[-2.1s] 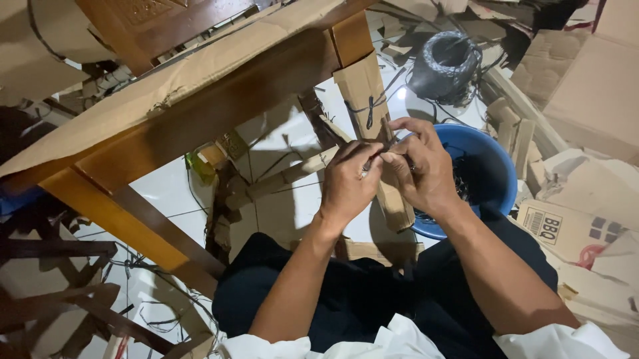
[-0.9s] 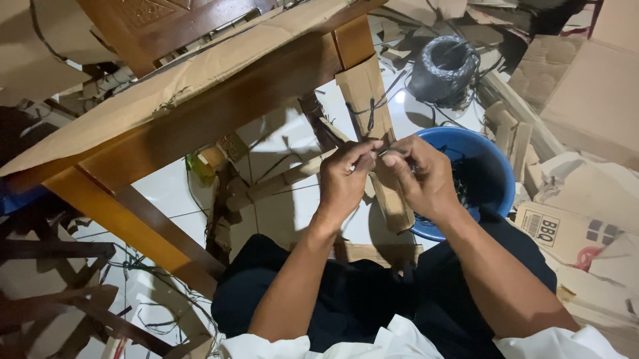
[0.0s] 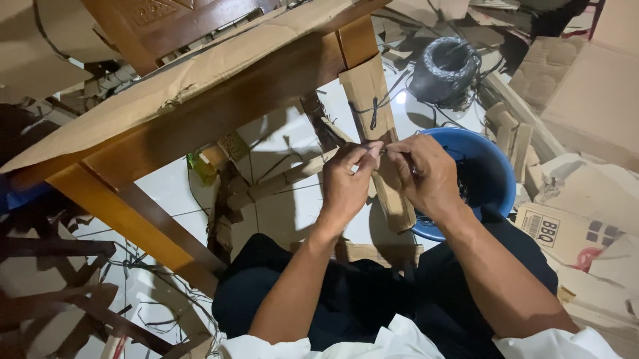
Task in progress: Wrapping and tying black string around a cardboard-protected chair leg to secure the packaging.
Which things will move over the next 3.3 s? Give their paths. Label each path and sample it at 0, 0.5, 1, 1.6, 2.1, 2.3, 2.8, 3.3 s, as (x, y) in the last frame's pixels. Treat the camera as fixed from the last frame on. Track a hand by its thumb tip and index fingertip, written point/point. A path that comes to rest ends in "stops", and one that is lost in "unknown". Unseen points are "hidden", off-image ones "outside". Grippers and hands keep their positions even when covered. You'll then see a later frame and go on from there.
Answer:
black string piece: (383, 152) (377, 153) (376, 152) (375, 153) (377, 154) (368, 156) (380, 154) (380, 152)
left hand: (377, 153)/(385, 151) (368, 159)/(373, 154) (370, 157)/(370, 152) (369, 159)/(361, 147) (372, 160)/(361, 151) (374, 163)/(358, 151) (369, 163)/(362, 154) (365, 164)/(365, 158)
right hand: (389, 151)/(388, 150) (386, 153)/(387, 155) (389, 152)/(383, 155) (385, 157)/(380, 155) (383, 157)/(382, 152) (371, 156)/(371, 149) (395, 136)/(395, 148) (394, 138)/(395, 150)

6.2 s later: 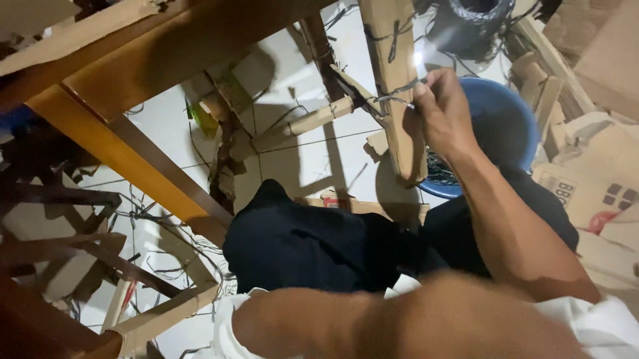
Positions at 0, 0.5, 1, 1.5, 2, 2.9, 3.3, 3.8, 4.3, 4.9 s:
black string piece: hidden hidden hidden hidden hidden (461, 141) (481, 102) (488, 98) (421, 111) (420, 119)
right hand: (419, 83)/(425, 88) (421, 84)/(426, 88) (412, 132)/(422, 121) (404, 145)/(412, 132) (407, 159)/(415, 147) (465, 140)/(469, 140) (497, 89)/(492, 98) (484, 90)/(486, 96) (399, 112)/(389, 116) (402, 126)/(385, 126)

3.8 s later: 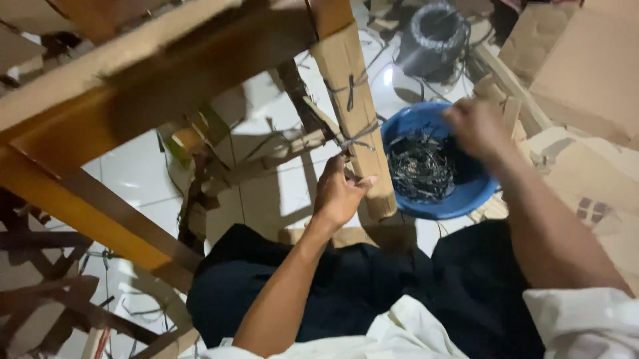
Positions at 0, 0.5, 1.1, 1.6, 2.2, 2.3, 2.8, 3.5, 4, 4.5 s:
black string piece: (444, 125) (382, 142) (383, 149) (385, 154) (383, 175) (382, 175) (387, 172) (379, 171) stops
left hand: (373, 178)/(348, 157) (372, 181)/(343, 137) (379, 180)/(361, 149) (372, 179)/(349, 178) (381, 195)/(375, 199) (385, 193)/(383, 195) (380, 176)/(388, 160) (383, 178)/(385, 178) (370, 174)/(367, 168) (370, 187)/(368, 163)
right hand: (439, 118)/(443, 122) (361, 145)/(353, 148) (366, 156)/(351, 157) (393, 157)/(389, 156) (393, 185)/(394, 182) (395, 188)/(395, 183) (393, 186)/(396, 194) (387, 182)/(384, 162) (381, 183)/(377, 174) (385, 187)/(380, 180)

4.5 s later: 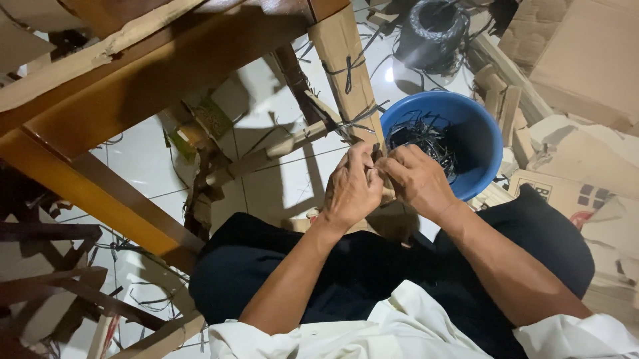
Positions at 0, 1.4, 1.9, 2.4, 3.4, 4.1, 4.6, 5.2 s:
left hand: (370, 172)/(368, 148) (363, 177)/(362, 180) (360, 171)/(358, 174) (359, 175)/(355, 177) (378, 167)/(380, 161) (370, 171)/(388, 167) (371, 173)/(383, 166) (378, 167)/(383, 163)
right hand: (385, 172)/(380, 165) (400, 141)/(402, 155) (407, 132)/(405, 147) (407, 132)/(402, 145) (397, 168)/(400, 183) (391, 163)/(374, 151) (390, 162)/(380, 149) (383, 162)/(385, 165)

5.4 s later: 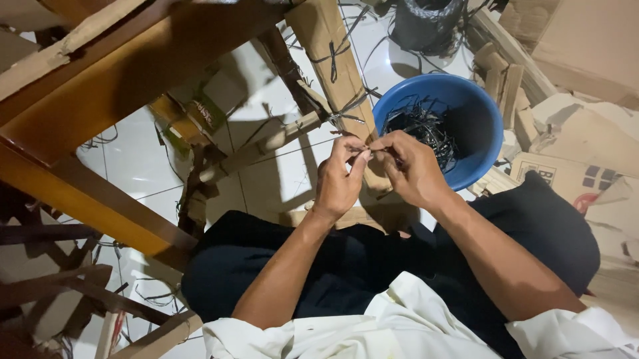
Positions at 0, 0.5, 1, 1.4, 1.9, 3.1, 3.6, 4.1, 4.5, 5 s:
left hand: (365, 152)/(362, 143) (369, 151)/(358, 135) (362, 151)/(353, 134) (363, 161)/(358, 133) (364, 162)/(361, 134) (360, 159)/(356, 151) (366, 162)/(370, 166) (365, 158)/(369, 159) (364, 160)/(369, 160) (359, 163)/(362, 161)

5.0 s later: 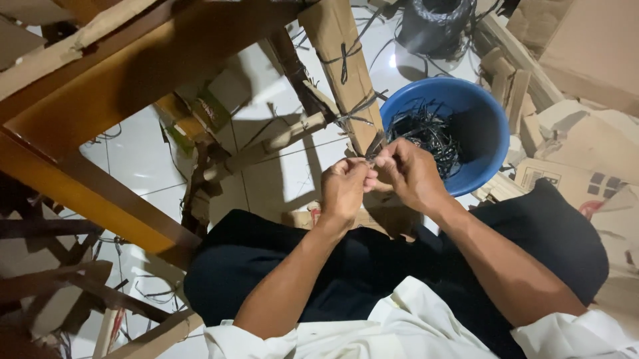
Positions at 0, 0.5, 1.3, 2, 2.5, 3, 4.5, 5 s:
black string piece: hidden hidden hidden hidden hidden (435, 111) (471, 21) hidden
small metal blade: hidden hidden (359, 164) (358, 165) (345, 167) (342, 170) (329, 203) (344, 193)
left hand: (366, 166)/(368, 165) (359, 168)/(361, 169) (364, 160)/(353, 156) (361, 166)/(353, 161) (350, 172)/(336, 164) (344, 176)/(332, 166) (321, 208)/(321, 195) (334, 202)/(332, 192)
right hand: (380, 156)/(384, 158) (392, 140)/(395, 149) (444, 148)/(448, 141) (450, 115)/(449, 115) (420, 128)/(419, 117) (443, 106)/(445, 93) (485, 34)/(494, 14) (561, 177)/(560, 179)

